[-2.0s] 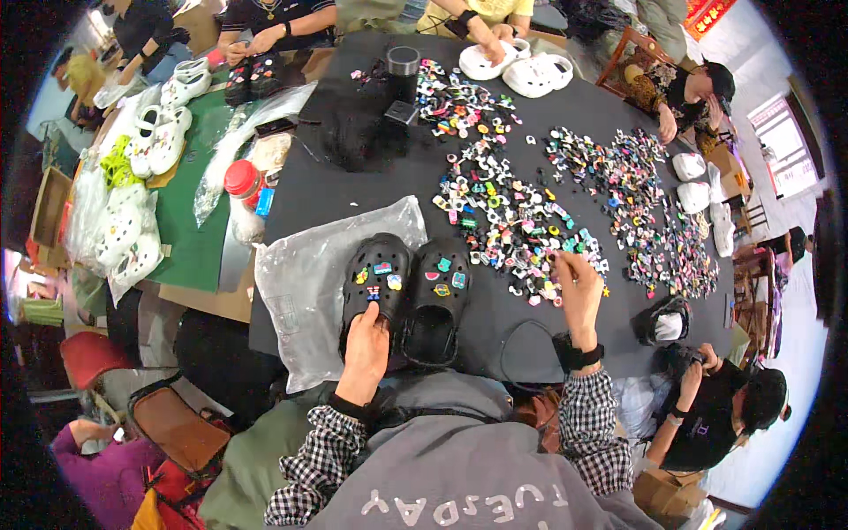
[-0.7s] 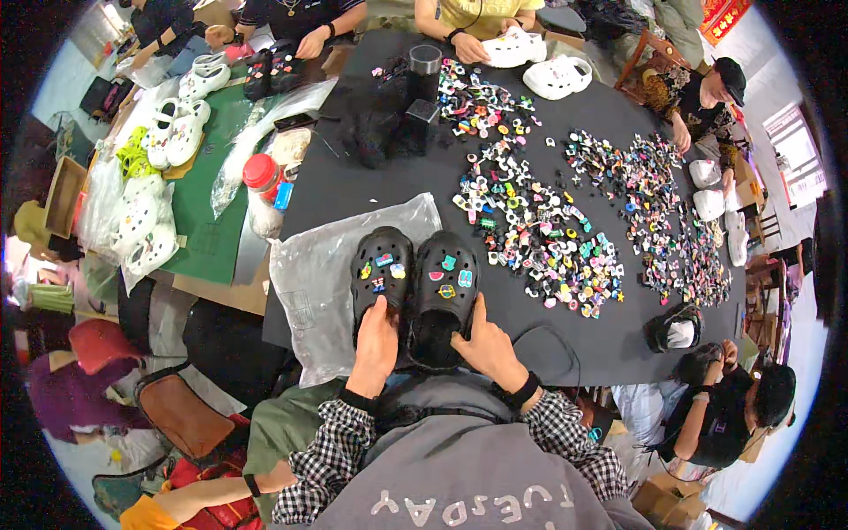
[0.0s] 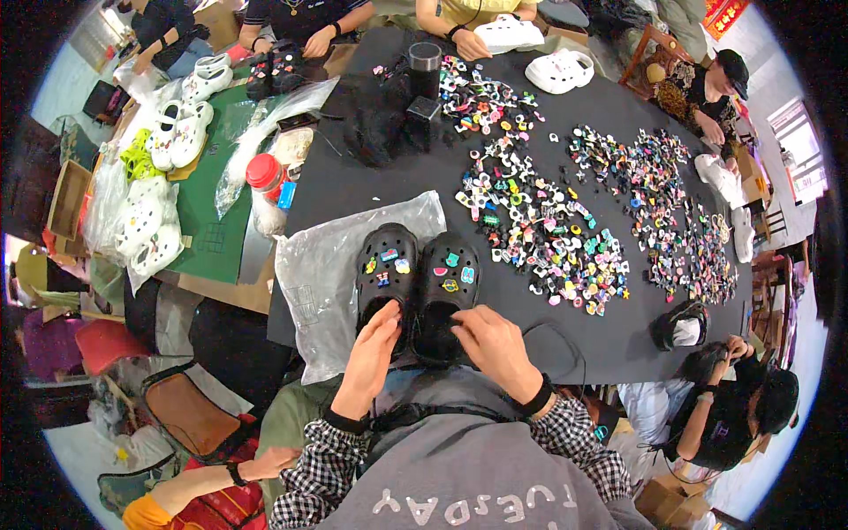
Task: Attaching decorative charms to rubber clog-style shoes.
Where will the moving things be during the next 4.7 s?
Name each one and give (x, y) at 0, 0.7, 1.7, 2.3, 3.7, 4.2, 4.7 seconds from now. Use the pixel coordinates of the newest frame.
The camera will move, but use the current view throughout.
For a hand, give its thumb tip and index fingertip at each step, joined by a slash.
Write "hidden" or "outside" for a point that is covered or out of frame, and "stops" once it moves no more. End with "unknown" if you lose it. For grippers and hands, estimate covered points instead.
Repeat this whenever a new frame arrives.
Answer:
left hand: (390, 320)/(394, 303) (382, 326)/(393, 307) (348, 344)/(349, 325) (375, 363)/(357, 331) (372, 358)/(357, 329) (305, 361)/(294, 346) (313, 364)/(307, 354)
right hand: (455, 333)/(460, 307) (430, 342)/(429, 334) (436, 363)/(431, 343) (411, 360)/(399, 344) (412, 355)/(403, 341) (407, 358)/(404, 343) (406, 360)/(408, 338)

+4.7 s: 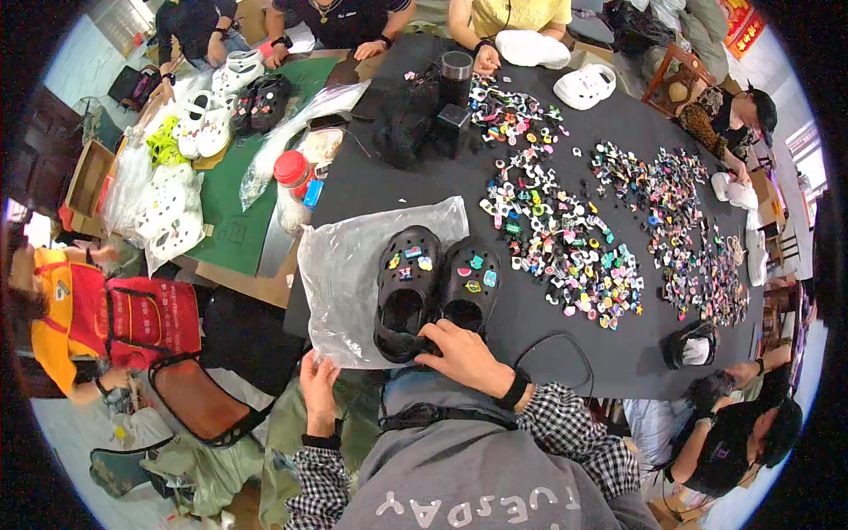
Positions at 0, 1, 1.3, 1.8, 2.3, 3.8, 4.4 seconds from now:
left hand: (327, 359)/(322, 348) (321, 356)/(305, 339) (337, 339)/(322, 314) (385, 312)/(366, 281) (392, 312)/(383, 276) (378, 311)/(371, 291) (330, 333)/(312, 317)
right hand: (420, 360)/(424, 338) (434, 355)/(434, 339) (433, 359)/(423, 337) (472, 311)/(493, 263) (480, 318)/(489, 270) (449, 342)/(445, 310) (447, 346)/(435, 339)

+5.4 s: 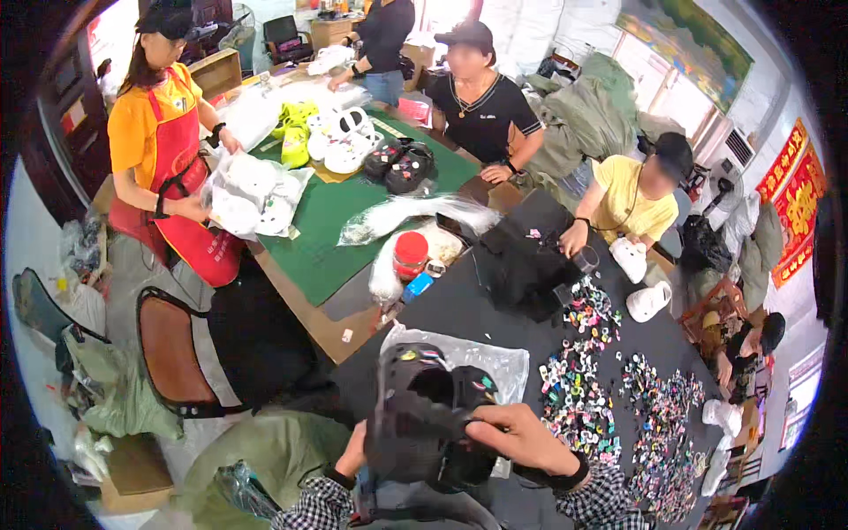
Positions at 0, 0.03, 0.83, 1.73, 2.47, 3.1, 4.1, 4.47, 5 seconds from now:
black clog with charms: (408, 411) (400, 410) (357, 211) (360, 204) stops
black clog with charms: (470, 421) (462, 418) (397, 231) (416, 206) stops
empty clear plastic bag: (464, 367) (464, 367) (464, 367) (461, 354) (301, 117) (301, 117) hidden hidden hidden
left hand: (389, 433)/(384, 422) (390, 435)/(389, 424) (407, 439)/(405, 429) (441, 352)/(447, 353) (344, 224)/(344, 221) (333, 312)/(342, 309) (408, 489)/(409, 477) (419, 492)/(418, 481) (384, 492)/(388, 482)
right hand: (468, 430)/(473, 432) (455, 428)/(462, 430) (354, 186)/(367, 191) (620, 391)/(613, 382) (547, 478)/(544, 473) (537, 475)/(532, 469) (550, 470)/(556, 465) (561, 467)/(567, 464) (449, 422)/(453, 412)

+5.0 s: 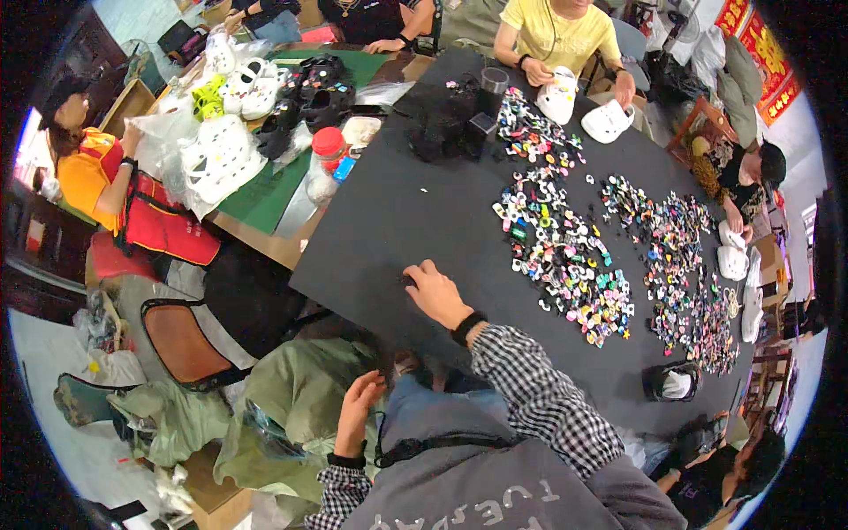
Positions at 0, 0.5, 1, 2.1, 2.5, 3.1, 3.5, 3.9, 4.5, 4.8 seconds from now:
small blue shoe charm: (408, 281) (440, 277) (505, 300) (634, 301) hidden hidden hidden hidden hidden hidden
green woven sack of shoes: (292, 417) (292, 417) (292, 417) (292, 417) (292, 417) (312, 422) (325, 411) (330, 392) (326, 398) (316, 399)
left hand: (373, 385)/(377, 373) (354, 381)/(359, 372) (357, 363)/(364, 355) (411, 415)/(410, 403) (424, 431)/(421, 420) (327, 436)/(305, 434) (397, 420)/(389, 407) (344, 444)/(331, 443) (343, 468)/(335, 462) (355, 498)/(348, 490)
right hand: (412, 289)/(412, 277) (447, 281)/(450, 271) (503, 311)/(512, 294) (632, 310)/(635, 294) (614, 304)/(612, 288) (548, 302)/(541, 288) (328, 450)/(316, 451) (306, 374)/(290, 359) (328, 401)/(312, 396) (332, 402)/(319, 394)

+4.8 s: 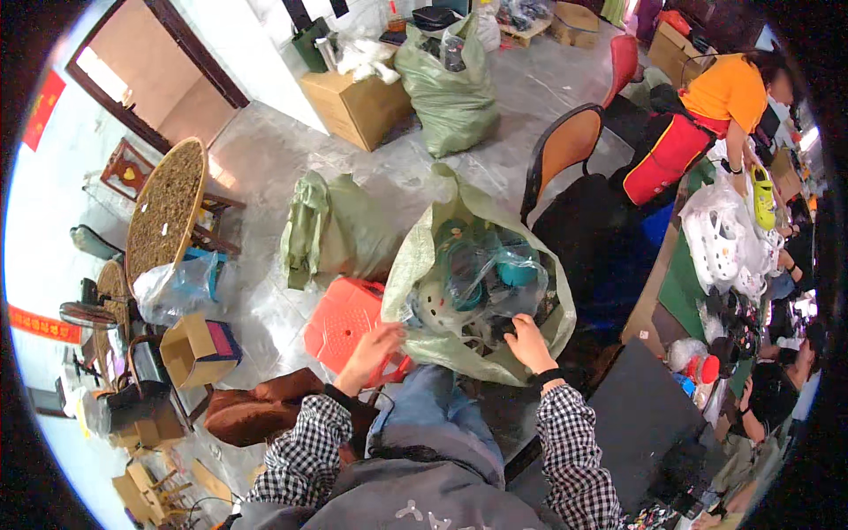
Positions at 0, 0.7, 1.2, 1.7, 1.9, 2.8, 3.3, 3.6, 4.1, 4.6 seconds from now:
limp green woven sack: (334, 229) (328, 218) (304, 216) (300, 217) (299, 213) (351, 81) (448, 117) (503, 130) (610, 190) (649, 282)
green woven sack of shoes: (477, 281) (510, 319) stops
left hand: (395, 337)/(401, 326) (330, 227)/(325, 225) (349, 338)/(355, 333) (347, 350)/(354, 345) (331, 356)/(337, 349) (308, 208)/(304, 200) (218, 54)/(242, 45) outside (422, 1)/(442, 14) (446, 232)/(445, 257)
right hand: (506, 336)/(513, 320) (483, 308)/(482, 293) (324, 212)/(349, 180) (327, 170)/(326, 174) (329, 158)/(325, 163) unknown

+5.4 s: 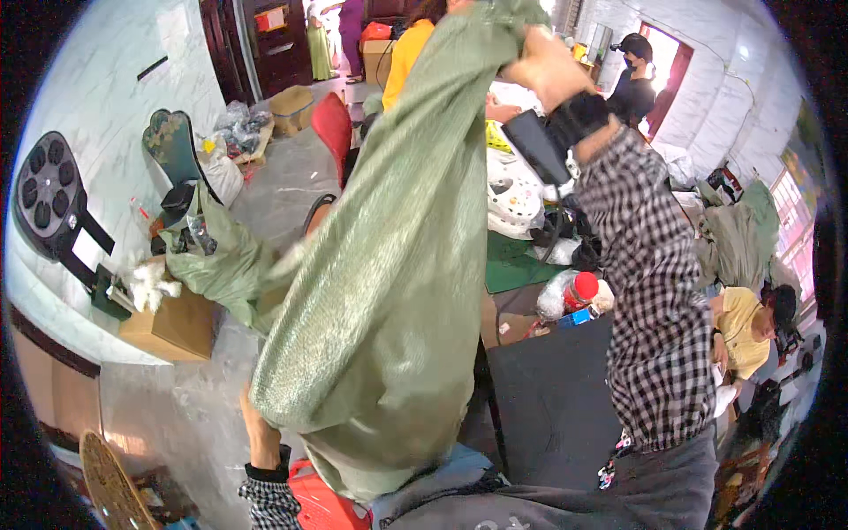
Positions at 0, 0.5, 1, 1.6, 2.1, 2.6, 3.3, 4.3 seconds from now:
limp green woven sack: (391, 285) (382, 216) (410, 271) (397, 279) (407, 274) stops
green woven sack of shoes: (394, 434) (394, 434) (394, 434) (394, 434) (394, 434) (394, 434) (374, 415) (366, 424)
bagged pair of teal clogs: (388, 415) (388, 415) (388, 415) (388, 415) (388, 415) (388, 415) (371, 405) (472, 441)
left hand: (262, 380)/(269, 366) (285, 308)/(293, 304) (343, 363)/(341, 357) (380, 286)/(369, 258) (410, 297)/(415, 275) (339, 281)/(337, 271) (324, 428)/(307, 416) (333, 441)/(331, 429)
right hand: (512, 78)/(496, 52) (507, 24)/(499, 1) (515, 230)/(511, 223) (498, 279)/(459, 283) (469, 219)/(489, 198) (433, 295)/(413, 286) (354, 395)/(361, 404) (602, 410)/(586, 426)

